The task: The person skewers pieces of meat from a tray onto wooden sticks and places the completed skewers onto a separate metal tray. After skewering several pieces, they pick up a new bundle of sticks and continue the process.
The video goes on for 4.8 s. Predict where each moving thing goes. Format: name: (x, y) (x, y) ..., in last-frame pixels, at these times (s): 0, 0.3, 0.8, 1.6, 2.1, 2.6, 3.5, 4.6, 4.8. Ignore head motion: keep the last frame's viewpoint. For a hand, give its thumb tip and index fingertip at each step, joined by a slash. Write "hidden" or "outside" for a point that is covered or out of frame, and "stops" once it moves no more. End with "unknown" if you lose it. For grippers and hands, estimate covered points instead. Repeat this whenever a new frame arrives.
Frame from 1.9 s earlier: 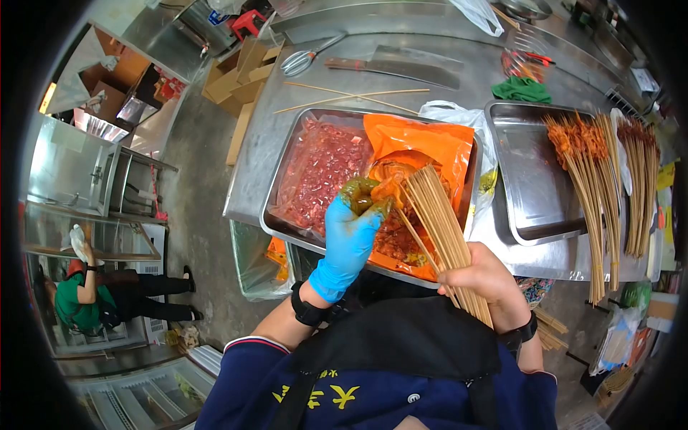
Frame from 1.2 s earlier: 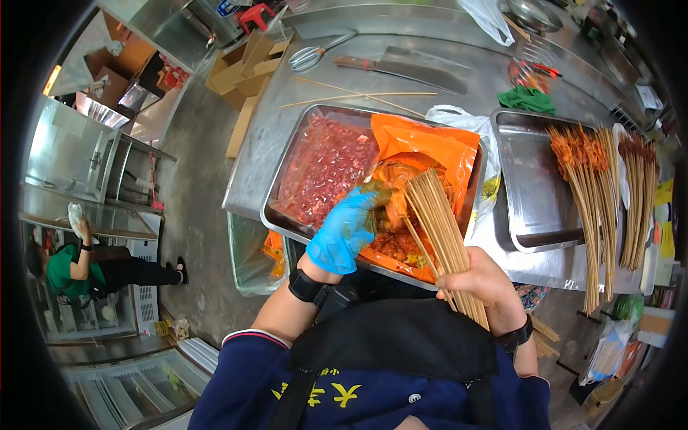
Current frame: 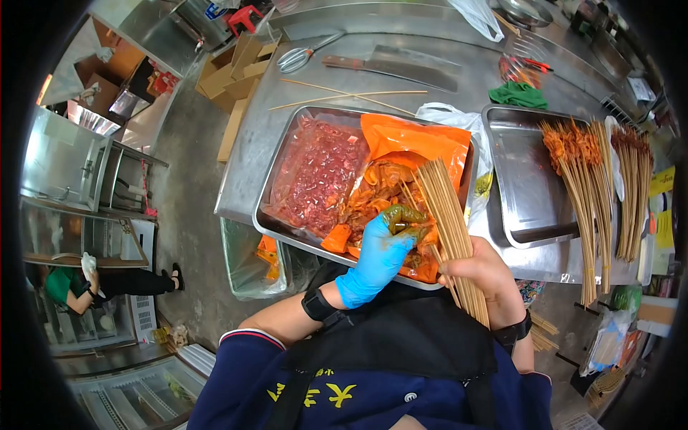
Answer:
bundle of wooden skewers: (454, 236) (464, 238) (447, 242) (442, 243) (445, 242) (448, 241) (444, 244) stops
orange marinated meat piece: hidden hidden hidden hidden hidden hidden (386, 200) (378, 198) (373, 186)
left hand: (416, 235)/(417, 216) (405, 218)/(406, 197) (378, 203)/(387, 193) (382, 206)/(398, 197) (351, 192)/(360, 179) (374, 217)/(378, 204) (363, 199)/(377, 193) (358, 194)/(368, 181) (360, 191)/(370, 179)
right hand: (446, 267)/(437, 252) (453, 265)/(449, 250) (445, 267)/(431, 259) (433, 268)/(433, 260) (437, 270)/(437, 263) (441, 268)/(441, 260) (438, 273)/(436, 266) stops

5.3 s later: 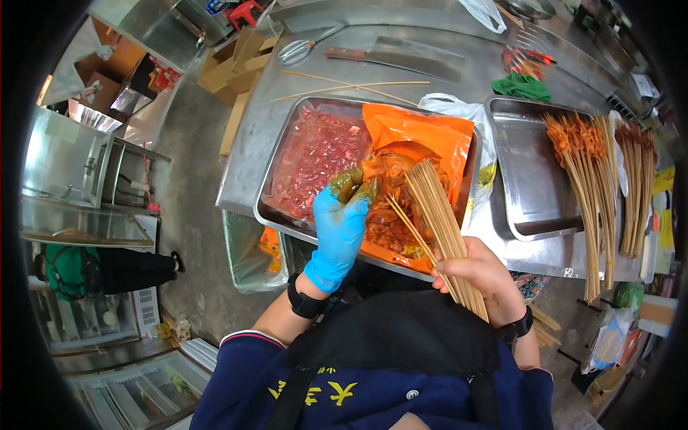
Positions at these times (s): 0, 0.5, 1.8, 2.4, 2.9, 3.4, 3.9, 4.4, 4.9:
bundle of wooden skewers: (447, 235) (448, 234) (449, 232) (457, 231) (455, 230) (465, 230) (446, 232) stops
orange marinated meat piece: (375, 172) (392, 197) (404, 205) (426, 220) (421, 210) (429, 222) hidden hidden hidden
left hand: (370, 192)/(371, 172) (374, 184)/(378, 173) (388, 192)/(394, 171) (413, 215)/(423, 196) (420, 210)/(424, 189) (416, 210)/(427, 206) (403, 202)/(415, 193) (401, 204)/(413, 198) (401, 198)/(413, 192)
right hand: (441, 266)/(439, 259) (439, 266)/(437, 259) (442, 264)/(440, 258) (446, 259)/(444, 248) (446, 259)/(443, 250) (456, 259)/(449, 250) (442, 257)/(430, 245) (440, 257)/(434, 246) (439, 260)/(439, 250)

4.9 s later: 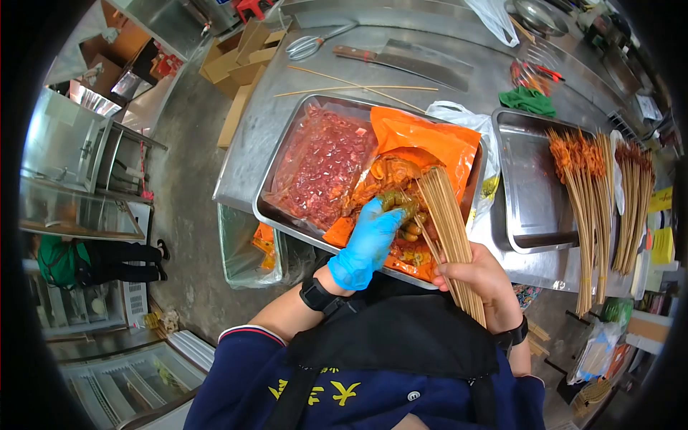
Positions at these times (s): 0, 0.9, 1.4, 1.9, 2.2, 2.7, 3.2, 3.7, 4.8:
orange marinated meat piece: hidden hidden hidden hidden (359, 198) (392, 197) (400, 205) (374, 185) (399, 214)
left hand: (408, 205)/(418, 200) (404, 203)/(413, 194) (340, 184)/(347, 173) (376, 224)/(371, 215) (349, 193)/(359, 190) (375, 203)/(383, 179) (379, 195)/(391, 183) (366, 181)/(372, 167) (384, 196)/(401, 193)

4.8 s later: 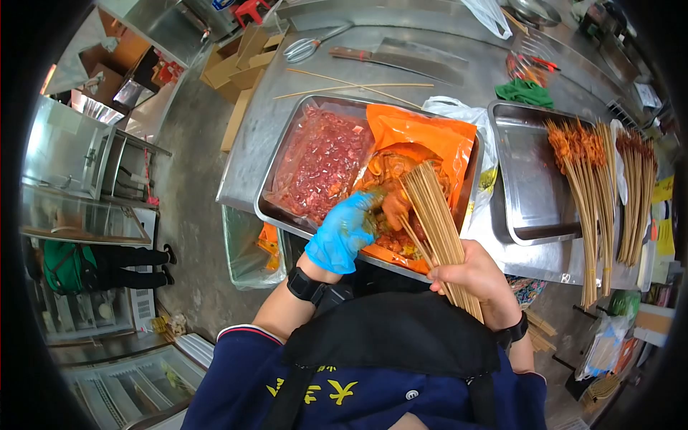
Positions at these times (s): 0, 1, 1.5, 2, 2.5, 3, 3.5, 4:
bundle of wooden skewers: (444, 238) (453, 235) (458, 232) (460, 234) (462, 234) (453, 235) stops
orange marinated meat piece: (394, 207) (410, 209) (429, 218) (434, 235) (422, 222) hidden hidden hidden
left hand: (379, 190)/(396, 187) (395, 200)/(400, 182) (414, 215)/(417, 195) (426, 220)/(435, 211) (415, 201)/(424, 195) (396, 190)/(398, 177) (400, 208)/(409, 201) (405, 209)/(412, 200)
right hand: (435, 272)/(430, 259) (442, 268)/(437, 256) (445, 260)/(441, 247) (446, 261)/(446, 251) (454, 266)/(447, 256) (451, 259)/(435, 242) (439, 257)/(436, 246) (441, 256)/(438, 246)

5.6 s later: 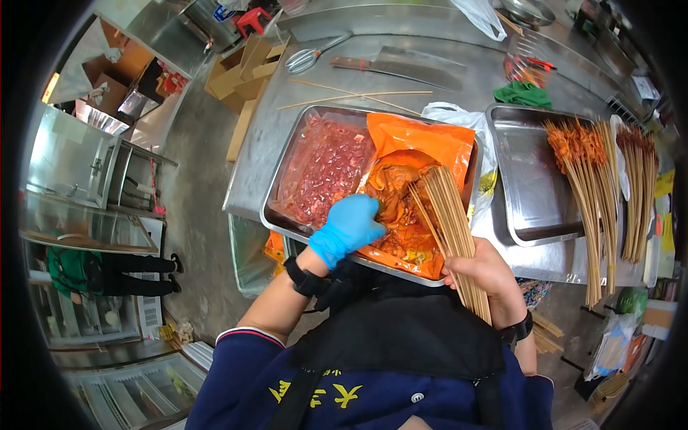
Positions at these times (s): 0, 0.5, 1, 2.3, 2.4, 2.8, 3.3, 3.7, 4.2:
orange marinated meat piece: hidden hidden hidden (398, 190) (400, 192) (386, 187) (388, 186) (388, 185) (385, 182)
left hand: (377, 225)/(373, 216) (361, 190)/(363, 182) (381, 188)/(378, 178) (395, 203)/(399, 184) (393, 200)/(399, 185) (366, 180)/(376, 172) (369, 181)/(380, 172) (380, 179)/(390, 168) (377, 178)/(384, 163)

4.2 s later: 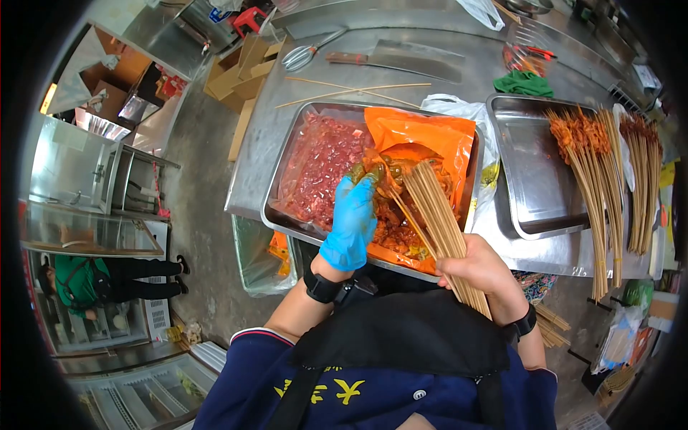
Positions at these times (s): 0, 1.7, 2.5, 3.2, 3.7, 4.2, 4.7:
bundle of wooden skewers: (448, 236) hidden (457, 232) (456, 233) (458, 232) (467, 231) (466, 230)
orange marinated meat piece: (383, 177) (408, 200) (416, 200) (413, 200) (423, 206) (434, 212) (437, 222)
left hand: (375, 174)/(381, 158) (396, 189)/(402, 170) (401, 194)/(400, 164) (393, 186)/(396, 167) (413, 203)/(419, 184) (420, 199)/(421, 179) (431, 210)/(438, 196)

